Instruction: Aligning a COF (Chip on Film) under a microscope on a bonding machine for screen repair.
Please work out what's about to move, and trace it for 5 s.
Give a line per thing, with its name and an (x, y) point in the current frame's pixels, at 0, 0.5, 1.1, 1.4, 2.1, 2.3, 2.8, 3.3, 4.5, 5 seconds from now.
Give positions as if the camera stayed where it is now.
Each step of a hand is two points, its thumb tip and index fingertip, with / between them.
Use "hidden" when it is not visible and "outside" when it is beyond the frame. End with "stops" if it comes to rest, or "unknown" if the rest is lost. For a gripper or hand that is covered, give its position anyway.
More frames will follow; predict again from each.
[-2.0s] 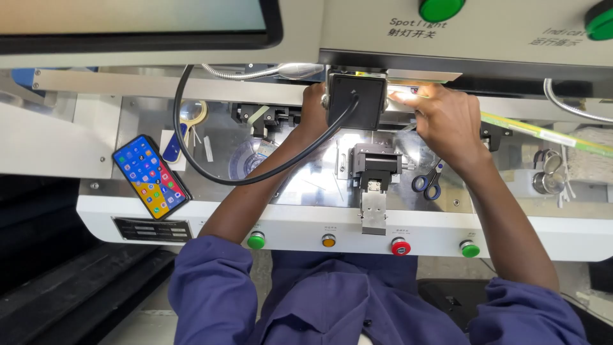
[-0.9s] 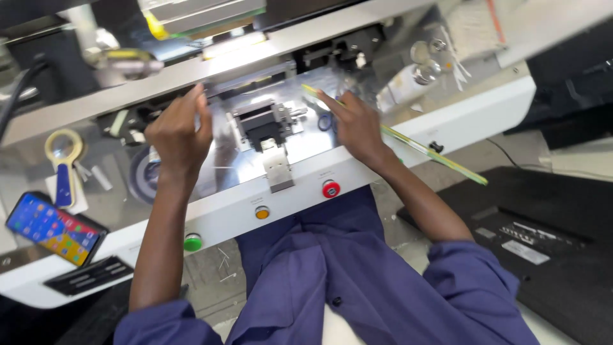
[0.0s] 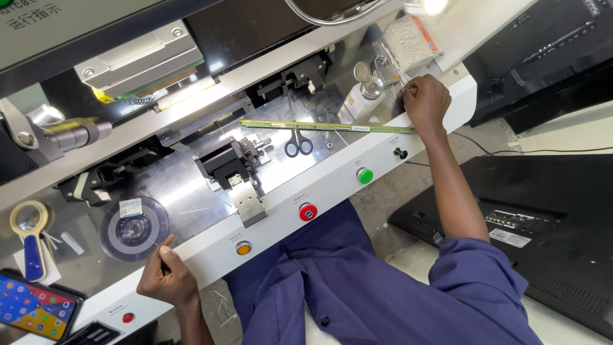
white cotton swab: (404, 80) (403, 80) (392, 105) (389, 106) (257, 122) (200, 110) (212, 111) hidden hidden (217, 106)
left hand: (160, 251)/(170, 238) (169, 250)/(177, 236) (188, 253)/(197, 242) (194, 241)/(202, 231) (183, 237)/(194, 227) (187, 234)/(196, 225) (191, 235)/(199, 228) stops
right hand: (417, 91)/(406, 91) (409, 82)/(408, 66) (385, 97)/(371, 88) (385, 101)/(371, 90) (261, 123)/(246, 119) (188, 107)/(177, 108) (204, 107)/(219, 116) (186, 113)/(187, 118) (210, 106)/(192, 107) (209, 103)/(193, 104)

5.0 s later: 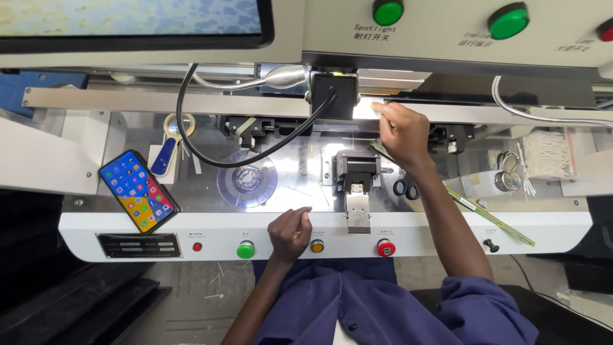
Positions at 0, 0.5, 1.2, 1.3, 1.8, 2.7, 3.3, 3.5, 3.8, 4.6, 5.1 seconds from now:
white cotton swab: (388, 122) hidden hidden hidden hidden hidden hidden hidden hidden (457, 176) (452, 193)
left hand: (304, 212)/(311, 209) (305, 213)/(312, 210) (307, 212)/(315, 209) (308, 212)/(315, 209) (306, 211)/(313, 208) (311, 212)/(319, 209) (313, 207)/(322, 205) (311, 208)/(319, 205) (310, 208)/(318, 206) (300, 201)/(313, 203) (251, 116)/(247, 101)
right hand: (381, 116)/(370, 110) (360, 115)/(358, 121) (368, 116)/(355, 109) (373, 117)/(359, 109) (380, 116)/(368, 109) (379, 116)/(363, 105) (405, 113)/(387, 98) (391, 115)/(375, 105) (372, 113)/(359, 107) (455, 174)/(447, 158) (472, 147)/(491, 139)

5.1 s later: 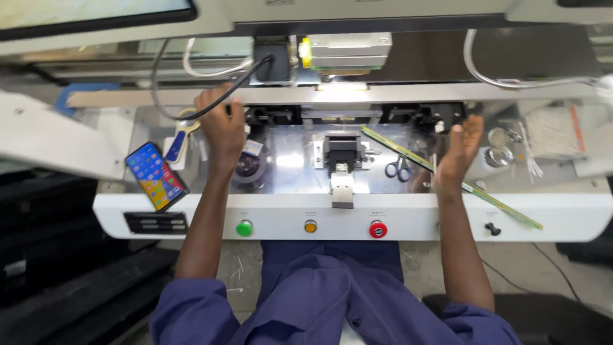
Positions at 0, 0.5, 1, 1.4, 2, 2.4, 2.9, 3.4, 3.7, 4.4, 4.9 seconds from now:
left hand: (232, 100)/(230, 88) (242, 74)/(242, 87) (246, 78)/(247, 88) (245, 78)/(248, 86) (247, 77)/(249, 84) (247, 79)/(248, 83) (247, 77)/(247, 87) (249, 74)/(249, 81) (250, 74)/(249, 82) (244, 84)/(245, 89) (241, 89)/(245, 88)
right hand: (458, 125)/(479, 116) (468, 100)/(476, 103) (471, 85)/(476, 82) (472, 82)/(474, 83) (474, 84)/(479, 85) (474, 85)/(479, 87) (473, 86)/(478, 85) (473, 85)/(478, 87) (474, 83)/(480, 88) (477, 77)/(481, 83) (476, 77)/(480, 81)

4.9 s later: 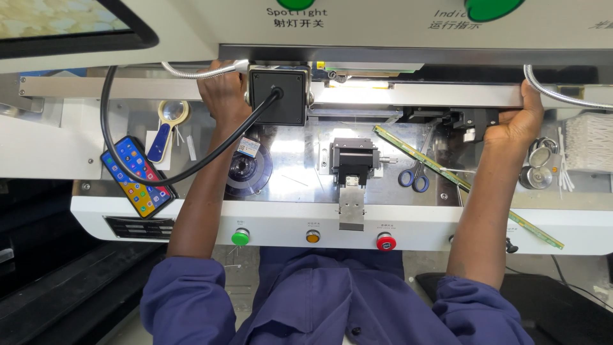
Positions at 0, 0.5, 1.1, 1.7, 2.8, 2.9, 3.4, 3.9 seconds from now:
left hand: (235, 77)/(239, 78) (240, 72)/(241, 76) (243, 68)/(241, 77) (222, 75)/(234, 79) (299, 51)/(301, 72) (332, 49)/(332, 70) (282, 55)/(284, 81) (241, 68)/(245, 89)
right hand: (525, 80)/(527, 84) (527, 80)/(529, 81) (527, 80)/(528, 82) (526, 82)/(530, 84) (530, 80)/(526, 84) (529, 81)/(524, 85) (528, 79)/(525, 77) (484, 140)/(528, 126)

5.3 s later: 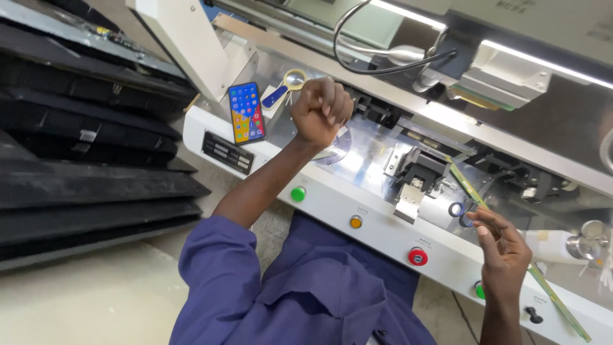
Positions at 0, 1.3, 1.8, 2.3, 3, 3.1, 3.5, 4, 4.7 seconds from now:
left hand: (327, 105)/(323, 112) outside (354, 185)/(370, 189) (352, 190)/(369, 195) (308, 157)/(320, 152) (294, 142)/(302, 133) (271, 118)/(262, 121) (268, 115)/(262, 118) (279, 106)/(268, 112)
right hand: (481, 229)/(477, 214) (475, 233)/(470, 220) (458, 227)/(452, 215) (478, 232)/(475, 221) (470, 230)/(468, 223) (469, 230)/(466, 224) (463, 230)/(461, 223) stops

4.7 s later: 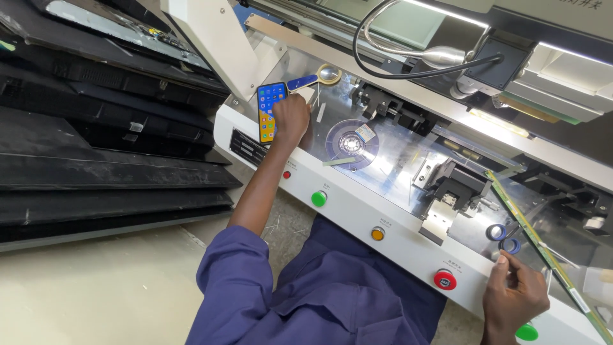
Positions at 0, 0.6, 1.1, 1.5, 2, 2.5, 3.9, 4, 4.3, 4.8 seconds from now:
small white sheet: (304, 95) (320, 102) (322, 104) (321, 101) (400, 190) (504, 190) (504, 118) stops
left hand: (311, 105)/(300, 110) (318, 113)/(312, 99) (317, 115)/(313, 89) (319, 113)/(314, 90) (403, 197)/(407, 164) (413, 205)/(414, 175) (395, 52)/(399, 43) (397, 49)/(401, 44) (394, 64)/(396, 63) (365, 69)/(362, 65)
right hand: (506, 259)/(506, 253) (504, 259)/(503, 252) (503, 259)/(503, 250) (504, 261)/(504, 252) (459, 251)/(461, 235) (529, 195)/(523, 196) outside outside outside outside

